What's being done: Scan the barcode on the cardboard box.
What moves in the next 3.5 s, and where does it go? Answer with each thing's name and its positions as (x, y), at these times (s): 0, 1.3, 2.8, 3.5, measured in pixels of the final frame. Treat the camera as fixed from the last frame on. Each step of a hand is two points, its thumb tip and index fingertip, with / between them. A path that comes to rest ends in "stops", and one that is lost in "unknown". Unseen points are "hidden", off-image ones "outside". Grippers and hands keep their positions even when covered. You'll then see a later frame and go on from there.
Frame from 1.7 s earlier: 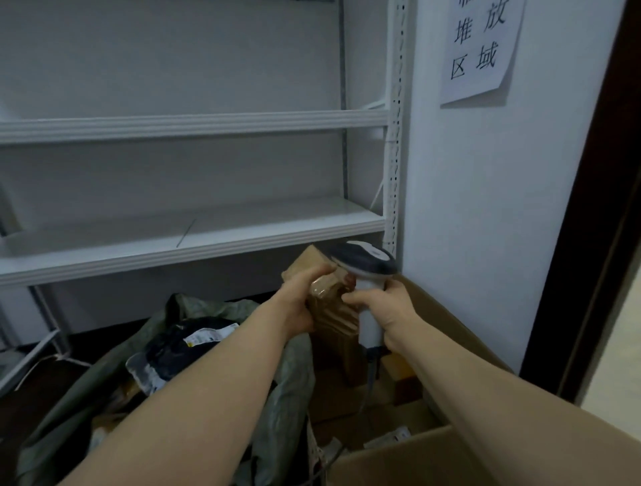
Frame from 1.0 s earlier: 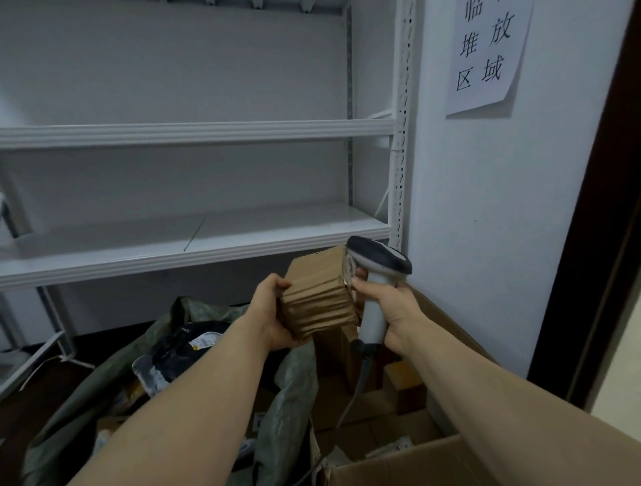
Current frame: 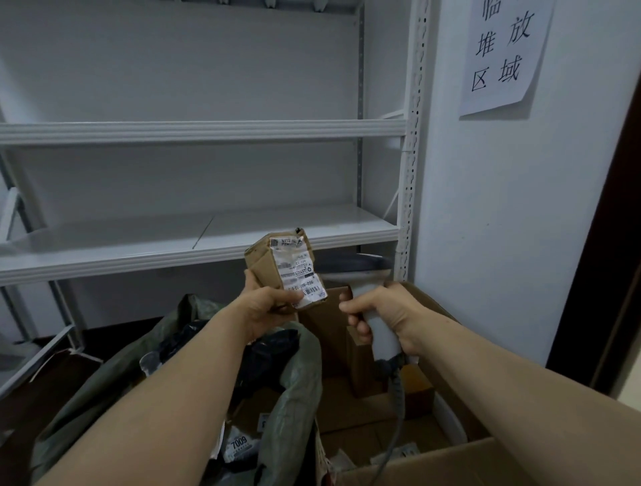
gray and black barcode scanner: (372, 299) (362, 311) (354, 313) (330, 365)
small brown cardboard box: (284, 269) (271, 273) (256, 288) (242, 397)
left hand: (302, 302)/(278, 266) (285, 308)/(259, 269) (270, 323)/(239, 283) (244, 419)/(236, 361)
right hand: (339, 310)/(340, 303) (334, 325)/(337, 321) (326, 332)/(333, 331) (296, 368)/(316, 365)

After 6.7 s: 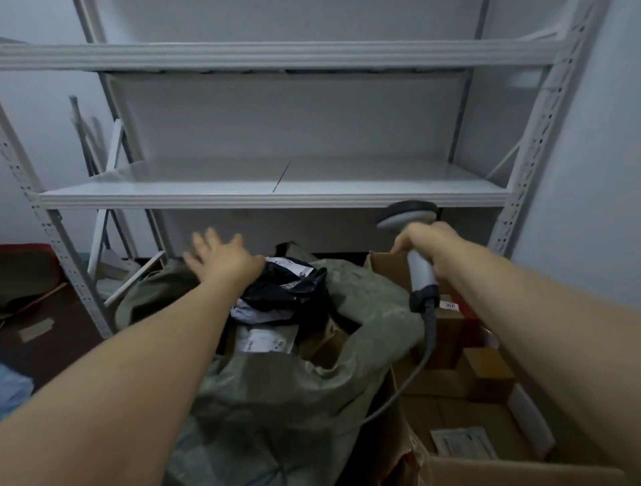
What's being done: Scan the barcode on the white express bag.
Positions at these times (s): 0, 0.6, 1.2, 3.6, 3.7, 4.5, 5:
gray and black barcode scanner: (417, 245) (381, 276) (442, 267) (593, 321) (597, 308) (558, 300) (559, 272)
long white express bag: hidden hidden hidden (524, 317) (522, 306) (416, 230) (405, 240)
large green woven sack: (270, 376) (272, 322) (295, 319) (294, 375) stops
black plastic parcel with white label: (283, 286) (301, 289) (306, 290) (312, 286) (312, 286) (312, 286) hidden
left hand: (257, 258)/(232, 228) (329, 275)/(304, 263) (335, 290)/(320, 291) unknown
right hand: (393, 247)/(397, 240) (362, 281)/(360, 287) (420, 272)/(416, 268) (544, 316)/(555, 315) (543, 310)/(558, 300) (520, 317)/(526, 310) (527, 291)/(543, 279)

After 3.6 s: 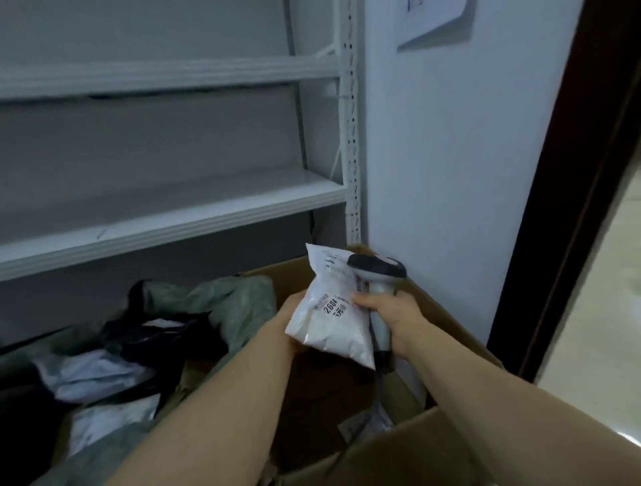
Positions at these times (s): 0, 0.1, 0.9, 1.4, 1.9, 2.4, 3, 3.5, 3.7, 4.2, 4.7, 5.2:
gray and black barcode scanner: (381, 296) (374, 286) (317, 297) (309, 272) (284, 284) (275, 287) (271, 284) (271, 273) (271, 274) (268, 272) (265, 280) (262, 277)
long white express bag: (334, 309) (320, 305) (182, 265) (167, 281) (149, 298) (142, 301) (154, 286) (162, 285) (164, 286) (162, 284) (151, 288) (151, 289)
right hand: (344, 304)/(358, 298) (335, 301)/(350, 287) (289, 323)/(298, 313) (291, 297)/(297, 283) (278, 311)/(275, 302) (272, 309)/(271, 299) (232, 299)/(243, 300) (228, 288)/(240, 295) (231, 289)/(243, 295) (226, 286)/(241, 297) (224, 295)/(235, 300) (223, 293)/(235, 299)

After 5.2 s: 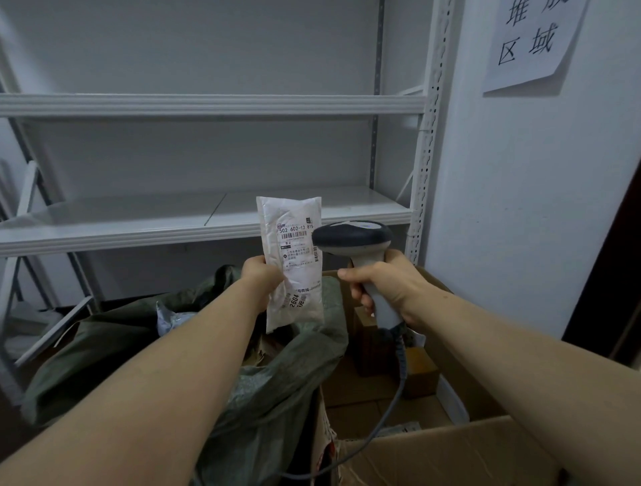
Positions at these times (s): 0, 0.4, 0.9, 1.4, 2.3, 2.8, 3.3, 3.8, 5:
gray and black barcode scanner: (369, 267) (377, 287) (425, 342) (436, 390) (439, 376) (436, 328) (405, 286) (387, 281) (371, 288)
long white express bag: (291, 262) (245, 287) (246, 347) stops
small flat white express bag: (398, 430) (398, 430) (398, 430) (409, 434) (406, 405) (388, 302) (341, 268) (323, 267) (295, 277)
left hand: (276, 272)/(287, 269) (235, 287)/(227, 283) (356, 320)/(363, 315) (397, 416)/(393, 413) (390, 395)/(387, 398) (380, 312)/(383, 307) (333, 280)/(336, 276) (313, 277)/(315, 275) (277, 267)/(286, 267)
right hand: (339, 274)/(346, 279) (350, 296)/(360, 297) (398, 342)/(401, 346) (422, 381)/(422, 392) (422, 369)/(424, 377) (412, 325)/(415, 327) (377, 295)/(384, 294) (359, 290)/(367, 290) (363, 311)/(363, 295)

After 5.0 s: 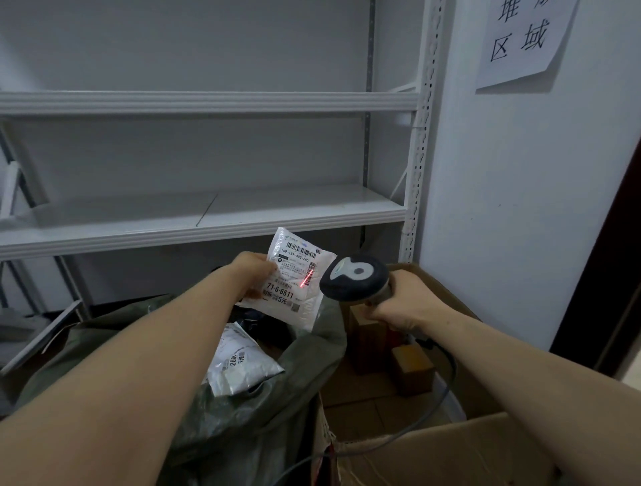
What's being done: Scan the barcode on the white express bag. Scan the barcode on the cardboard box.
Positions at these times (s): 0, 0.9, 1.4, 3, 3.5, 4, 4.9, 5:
gray and black barcode scanner: (369, 288) (366, 285) (369, 289) (422, 320) (436, 341) (415, 332) (418, 339) (419, 341)
small flat white express bag: (290, 278) (292, 268) (289, 253) (276, 334) stops
cardboard box with red stripe: (374, 337) (374, 337) (374, 337) (374, 337) (374, 337) (375, 328) (384, 359) (383, 358)
left hand: (272, 268)/(281, 268) (273, 266)/(280, 265) (273, 260)/(276, 253) (322, 290)/(326, 292) (388, 334)/(385, 330) (378, 322)/(373, 308) (375, 339)/(376, 348) (372, 339)/(381, 349)
right hand: (362, 312)/(361, 296) (357, 309)/(359, 290) (337, 297)/(348, 300) (393, 315)/(400, 319) (421, 339)/(421, 340) (403, 332)/(404, 330) (407, 340)/(404, 341) (408, 343)/(403, 342)

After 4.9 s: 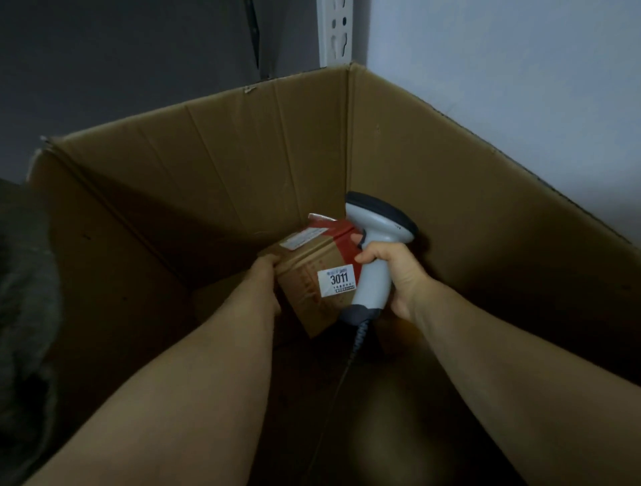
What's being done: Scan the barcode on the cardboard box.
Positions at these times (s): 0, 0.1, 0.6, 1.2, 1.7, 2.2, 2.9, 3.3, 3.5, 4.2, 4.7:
gray and black barcode scanner: (378, 251) (380, 252) (465, 171) hidden hidden hidden hidden hidden hidden hidden hidden
cardboard box with red stripe: (316, 275) (314, 275) (311, 197) hidden hidden hidden hidden hidden hidden hidden hidden
left hand: (288, 256)/(294, 269) (282, 258)/(303, 274) (229, 143)/(301, 198) unknown
right hand: (352, 263)/(346, 256) (355, 268)/(345, 257) (407, 217)/(388, 182) unknown

